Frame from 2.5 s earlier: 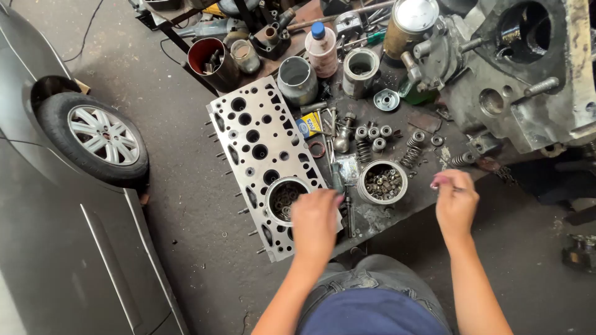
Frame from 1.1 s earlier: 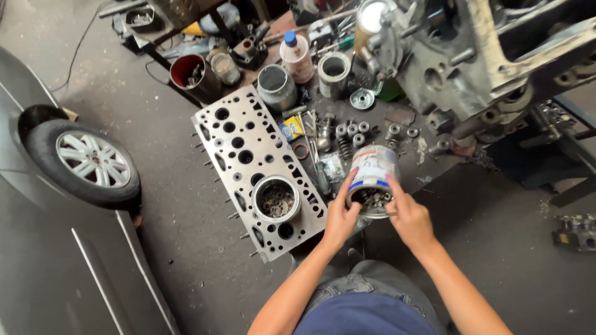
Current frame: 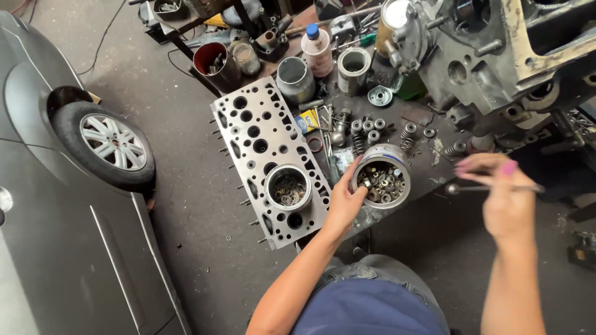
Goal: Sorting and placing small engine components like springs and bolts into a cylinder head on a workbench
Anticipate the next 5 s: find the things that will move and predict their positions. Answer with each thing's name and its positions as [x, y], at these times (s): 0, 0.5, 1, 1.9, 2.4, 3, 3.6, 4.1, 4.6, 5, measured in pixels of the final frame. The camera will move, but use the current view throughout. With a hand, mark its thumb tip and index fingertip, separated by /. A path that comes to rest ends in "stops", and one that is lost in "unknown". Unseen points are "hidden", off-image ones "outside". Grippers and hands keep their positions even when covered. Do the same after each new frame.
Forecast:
open tin can of nuts with white and blue label: [382, 178] [383, 185] [384, 188] [374, 187] [357, 187] [357, 187] [370, 184] [372, 180] [373, 176] [371, 172]
thin metal magnetic pickup rod: [494, 189] [408, 175] [424, 159] [309, 174] [337, 160] [389, 137] hidden hidden hidden hidden
left hand: [362, 189]/[360, 155] [365, 199]/[363, 168] [366, 198]/[364, 168] [363, 191]/[350, 181] [328, 201]/[320, 206] [286, 184]/[283, 193] [382, 216]/[357, 154] [379, 204]/[367, 170] [387, 210]/[365, 164] [376, 197]/[361, 153]
right hand: [510, 161]/[468, 173] [404, 175]/[408, 168] [418, 155]/[422, 152] [309, 172]/[311, 169] [341, 153]/[344, 152] [392, 129]/[398, 128] [413, 166]/[413, 164] [403, 191]/[395, 179] [372, 208]/[372, 182] [426, 188]/[410, 181]

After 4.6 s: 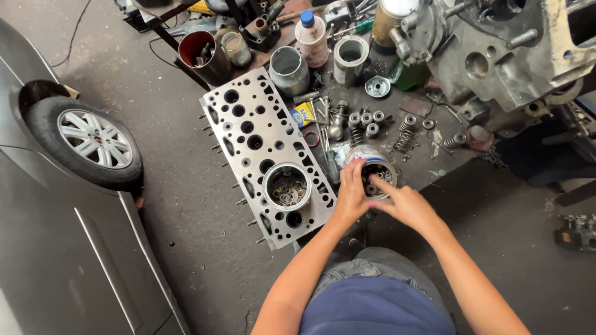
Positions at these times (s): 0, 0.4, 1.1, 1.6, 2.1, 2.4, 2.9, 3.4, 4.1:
thin metal magnetic pickup rod: hidden hidden [394, 163] [428, 160] [417, 167] [415, 166] [425, 168] [419, 169] [466, 173]
left hand: [387, 207]/[364, 161] [375, 194]/[360, 150] [375, 193]/[361, 145] [376, 195]/[358, 147] [389, 205]/[366, 153] [372, 169]/[371, 169] [299, 192]/[298, 193] [374, 181]/[360, 158] [382, 179]/[380, 179]
right hand: [372, 206]/[371, 180] [427, 185]/[411, 177] [385, 165]/[383, 158] [415, 155]/[415, 151] [422, 159]/[418, 155] [420, 159]/[416, 155] [429, 161]/[427, 156] [422, 161]/[421, 155] [470, 165]/[467, 164]

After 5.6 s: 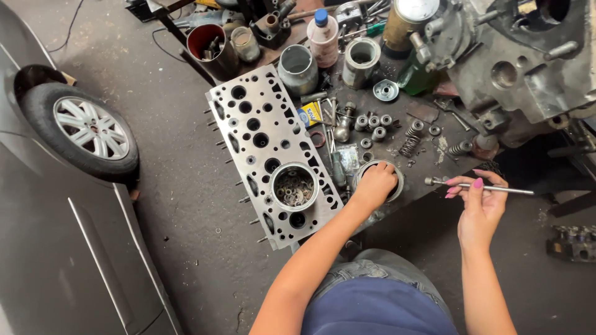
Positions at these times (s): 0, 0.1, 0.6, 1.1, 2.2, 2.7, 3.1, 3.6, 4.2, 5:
thin metal magnetic pickup rod: [480, 187] [483, 189] [483, 186] [479, 185] [471, 182] [466, 179] [468, 177] [455, 177] [419, 161] [389, 147]
left hand: [380, 183]/[388, 185] [382, 181]/[388, 183] [383, 183]/[386, 186] [386, 182]/[386, 182] [385, 184]/[389, 185] [383, 183]/[389, 184] [390, 181]/[383, 175] [365, 178]/[364, 168] [371, 168]/[376, 164] [388, 205]/[343, 165]
right hand: [478, 178]/[478, 174] [481, 182]/[481, 178] [482, 180]/[482, 174] [480, 178]/[480, 173] [473, 176]/[474, 171] [465, 172]/[467, 166] [466, 171]/[468, 165] [448, 170]/[440, 169] [383, 203]/[400, 175] [390, 158]/[393, 133]

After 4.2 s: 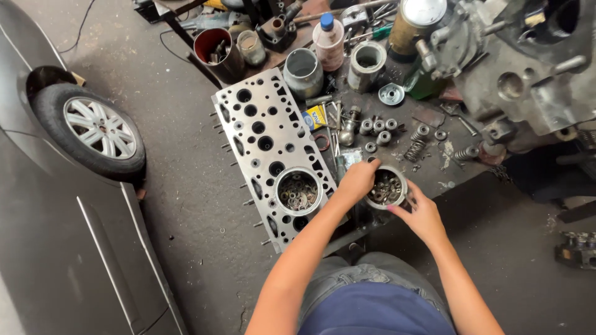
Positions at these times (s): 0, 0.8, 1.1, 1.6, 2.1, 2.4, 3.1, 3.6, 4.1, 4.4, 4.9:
open tin can of nuts with white and blue label: [385, 187] [380, 191] [378, 192] [403, 200] [439, 294] [425, 273] [392, 195] [416, 206] [420, 228] [420, 232] [416, 239]
thin metal magnetic pickup rod: [421, 165] [390, 150] [371, 142] stops
left hand: [373, 171]/[378, 166] [389, 209]/[345, 168] [385, 220]/[358, 157] [424, 235]/[384, 172] [415, 302]/[391, 225] [412, 299]/[367, 221] [385, 214]/[339, 153] [412, 232]/[365, 160] [409, 255]/[367, 181] [401, 246]/[376, 181] [394, 256]/[374, 187]
right hand: [384, 207]/[402, 179] [393, 161]/[395, 136] [387, 221]/[390, 178] [384, 222]/[422, 174] [466, 312]/[404, 232] [469, 298]/[443, 193] [410, 217]/[411, 143] [435, 234]/[413, 140] [440, 251]/[428, 161] [438, 246]/[432, 171] [438, 242]/[438, 174]

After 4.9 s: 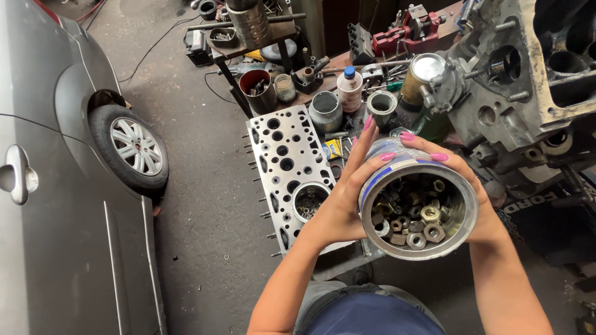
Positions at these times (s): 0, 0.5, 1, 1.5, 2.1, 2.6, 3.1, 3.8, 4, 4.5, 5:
open tin can of nuts with white and blue label: [416, 204] [411, 210] [402, 206] [417, 227] [405, 220] [394, 220] [388, 209] stops
thin metal magnetic pickup rod: [384, 174] [384, 174] [384, 174] [384, 174] [384, 174] [384, 174] [378, 174] [410, 189] [395, 196] [412, 191] [423, 205]
left hand: [399, 225]/[387, 160] [396, 228]/[385, 169] [392, 239]/[346, 183] [405, 256]/[379, 172] [410, 240]/[391, 195] [393, 234]/[382, 199] [387, 233]/[372, 192] [386, 233]/[370, 192] [386, 232]/[371, 193] [389, 234]/[371, 190] [379, 199]/[385, 190]
right hand: [434, 216]/[434, 160] [421, 227]/[413, 165] [404, 256]/[442, 159] [426, 251]/[421, 179] [408, 247]/[407, 189] [401, 237]/[393, 196] [390, 185]/[397, 180] [396, 190]/[395, 188] [385, 196]/[381, 194] [401, 192]/[398, 191] [422, 201]/[420, 202]

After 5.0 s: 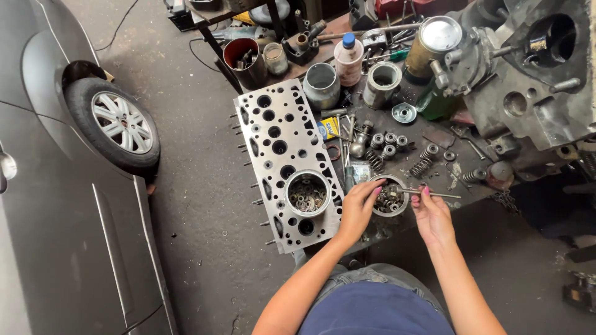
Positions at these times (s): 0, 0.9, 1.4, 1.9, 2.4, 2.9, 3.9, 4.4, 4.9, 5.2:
open tin can of nuts with white and blue label: [387, 195] [387, 195] [387, 195] [387, 195] [387, 195] [390, 197] [406, 211] [410, 193] [422, 223] [430, 216]
thin metal magnetic pickup rod: [426, 193] [428, 193] [451, 186] [444, 185] [461, 194] hidden hidden hidden hidden hidden
left hand: [379, 190]/[386, 180] [390, 192]/[391, 188] [380, 190]/[380, 186] [315, 181]/[316, 180] [363, 205]/[363, 192] [395, 232]/[381, 166] [406, 275]/[357, 193] [408, 223]/[370, 160] [407, 238]/[377, 207] [414, 248]/[395, 197]
right hand: [425, 189]/[423, 189] [426, 188]/[422, 186] [446, 184]/[431, 188] [441, 181]/[427, 184] [455, 187]/[441, 195] [417, 193]/[408, 182] [412, 233]/[433, 192] [391, 223]/[422, 154] [430, 244]/[451, 197] [431, 242]/[468, 186]

